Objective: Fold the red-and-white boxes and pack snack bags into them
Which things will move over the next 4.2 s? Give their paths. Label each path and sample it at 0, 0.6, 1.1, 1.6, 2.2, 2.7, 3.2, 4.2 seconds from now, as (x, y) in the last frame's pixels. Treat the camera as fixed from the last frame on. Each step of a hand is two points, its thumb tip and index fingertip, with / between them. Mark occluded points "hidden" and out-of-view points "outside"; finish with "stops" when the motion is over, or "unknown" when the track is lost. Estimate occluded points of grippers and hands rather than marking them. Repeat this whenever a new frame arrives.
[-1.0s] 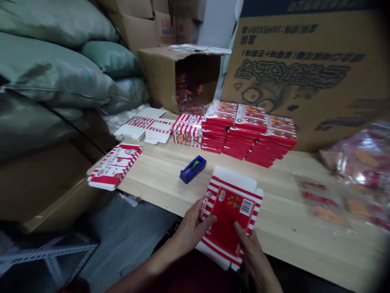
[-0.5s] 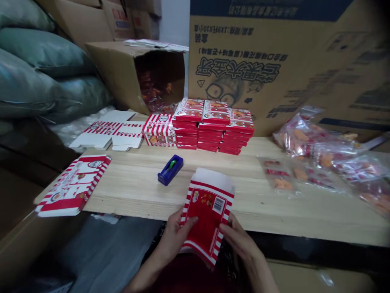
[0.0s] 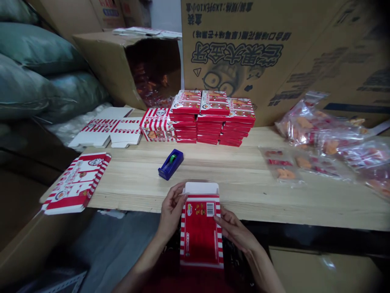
red-and-white striped box: (201, 228) (204, 229) (206, 229) (206, 235) (208, 240) (208, 240) (208, 240) (210, 244)
left hand: (187, 196)/(186, 185) (190, 195)/(190, 194) (195, 190)/(194, 193) (199, 196)/(203, 190) (204, 201)/(208, 197) (206, 201)/(209, 203) (206, 199)/(208, 201) (204, 207)/(211, 212)
right hand: (215, 216)/(208, 204) (218, 209)/(219, 191) (219, 194)/(221, 197) (220, 199)/(215, 193) (216, 202)/(212, 197) (220, 204)/(212, 201) (215, 202)/(210, 201) (221, 211)/(211, 204)

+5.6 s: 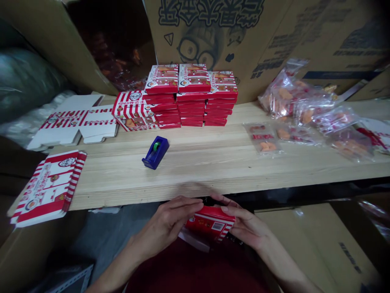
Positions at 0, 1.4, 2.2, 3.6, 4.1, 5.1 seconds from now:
red-and-white striped box: (208, 224) (201, 214) (197, 183) (196, 174) (187, 176) (196, 170)
clear snack bag: (263, 139) (263, 139) (263, 139) (263, 139) (263, 139) (250, 162)
left hand: (191, 215)/(208, 205) (187, 187)/(187, 171) (144, 149)/(143, 153) (189, 161)/(185, 154) (195, 159)/(198, 158) (211, 164)/(193, 134)
right hand: (222, 209)/(212, 196) (213, 193)/(207, 188) (217, 170)/(214, 163) (218, 168)/(216, 153) (209, 169)/(206, 163) (277, 166)/(267, 165)

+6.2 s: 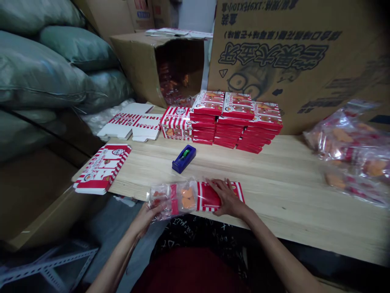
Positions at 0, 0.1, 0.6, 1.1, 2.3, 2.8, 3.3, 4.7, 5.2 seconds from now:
red-and-white striped box: (218, 197) (218, 198) (219, 200) (217, 198) (235, 194) (231, 192) (227, 195) (218, 246) (218, 243)
clear snack bag: (174, 199) (175, 199) (178, 197) hidden (236, 192) (233, 191) hidden hidden hidden
right hand: (215, 212)/(206, 180) (215, 213)/(206, 180) (215, 215)/(208, 182) (214, 211)/(210, 180) (254, 196)/(250, 184) (245, 189)/(242, 186) (258, 189)/(244, 181) (237, 221)/(230, 216) (229, 214)/(226, 208)

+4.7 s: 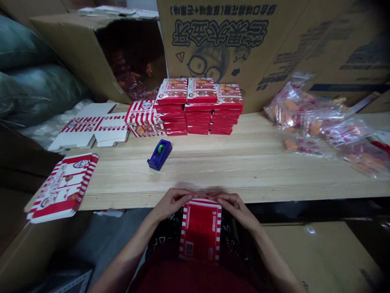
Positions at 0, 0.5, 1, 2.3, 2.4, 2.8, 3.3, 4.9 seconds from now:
red-and-white striped box: (201, 230) (201, 226) (199, 229) (200, 232) (199, 232) (201, 211) (200, 226) (189, 176)
left hand: (195, 199)/(200, 197) (198, 195)/(202, 193) (194, 197)/(198, 197) (196, 208)/(203, 200) (195, 207)/(202, 201) (161, 166)/(157, 158) (197, 215)/(201, 210) (149, 167)/(150, 173)
right hand: (214, 201)/(209, 199) (208, 197)/(204, 192) (208, 197)/(202, 196) (208, 208)/(202, 200) (205, 208)/(199, 200) (211, 196)/(203, 187) (205, 220)/(205, 198) (203, 175)/(196, 168)

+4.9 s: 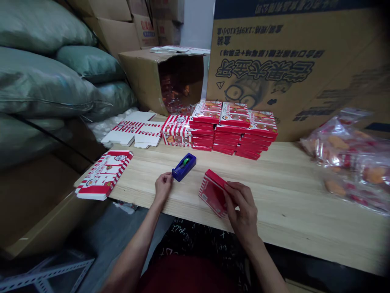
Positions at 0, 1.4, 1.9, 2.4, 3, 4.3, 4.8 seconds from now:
red-and-white striped box: (216, 193) (260, 173) (267, 114) (267, 119) stops
red-and-white striped box: (105, 173) (105, 173) (137, 170) (173, 167) (218, 213) (228, 214) (220, 221)
left hand: (174, 175)/(173, 180) (144, 165)/(131, 158) unknown
right hand: (228, 196)/(223, 187) (278, 188)/(277, 176) (273, 129)/(267, 123) (236, 172)/(232, 163) (228, 225)/(221, 214) (230, 221)/(231, 212) (238, 220)/(232, 213)

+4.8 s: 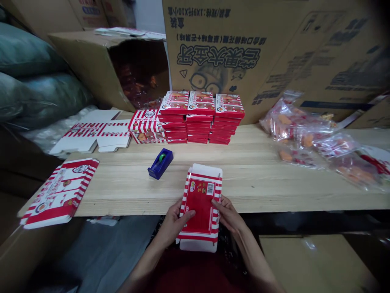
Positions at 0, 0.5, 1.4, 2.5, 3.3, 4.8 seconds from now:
red-and-white striped box: (200, 207) (195, 225) (197, 230) (198, 227) (201, 231) (199, 235)
left hand: (195, 208)/(196, 198) (184, 190)/(185, 190) (185, 198)/(185, 197) (190, 193)/(196, 189) (195, 201)/(200, 196) (190, 210)/(199, 203)
right hand: (213, 202)/(209, 197) (208, 213)/(200, 204) (212, 199)/(209, 195) (211, 196)/(208, 191) (209, 200)/(204, 196) (213, 212)/(204, 203)

